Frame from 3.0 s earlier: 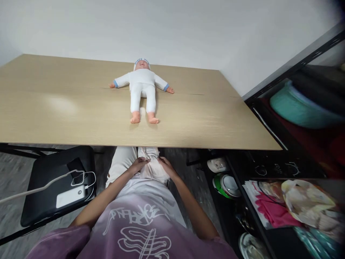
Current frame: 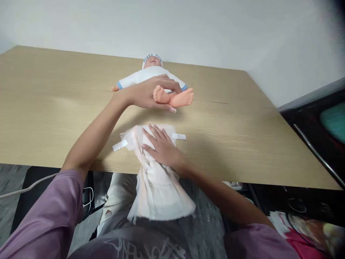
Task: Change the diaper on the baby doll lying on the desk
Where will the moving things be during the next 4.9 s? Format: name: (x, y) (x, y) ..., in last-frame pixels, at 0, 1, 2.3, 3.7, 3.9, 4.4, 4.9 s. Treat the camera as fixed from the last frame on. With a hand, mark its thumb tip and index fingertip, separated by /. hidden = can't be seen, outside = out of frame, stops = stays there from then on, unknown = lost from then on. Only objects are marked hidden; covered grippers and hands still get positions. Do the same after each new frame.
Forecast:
baby doll in white outfit: (154, 78) (158, 77) (154, 91) (152, 88) stops
white disposable diaper: (155, 173) hidden (150, 119) (152, 92) (151, 91) (151, 98) (151, 101)
left hand: (176, 113)/(178, 100) (174, 99)/(177, 89) (130, 130)/(139, 125) (148, 73)/(142, 81) (148, 72)/(145, 79) (145, 77)/(144, 88) (145, 74)/(141, 77)

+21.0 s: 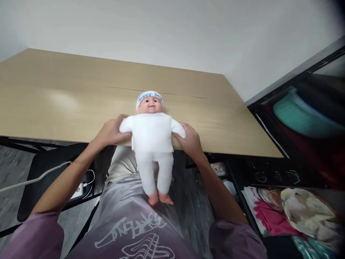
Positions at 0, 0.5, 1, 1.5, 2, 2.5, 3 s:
baby doll in white outfit: (153, 144) (150, 119) (148, 99) (149, 100) (147, 97) stops
left hand: (131, 133)/(128, 119) (133, 109)/(131, 102) (133, 93)/(129, 85) (126, 94)/(124, 86) (115, 95)/(113, 93) (110, 91)/(110, 95) (111, 92)/(111, 95)
right hand: (172, 131)/(174, 125) (165, 109)/(168, 107) (162, 94)/(166, 91) (165, 98)/(168, 93) (175, 99)/(176, 96) (179, 101)/(177, 101) (182, 101)/(179, 99)

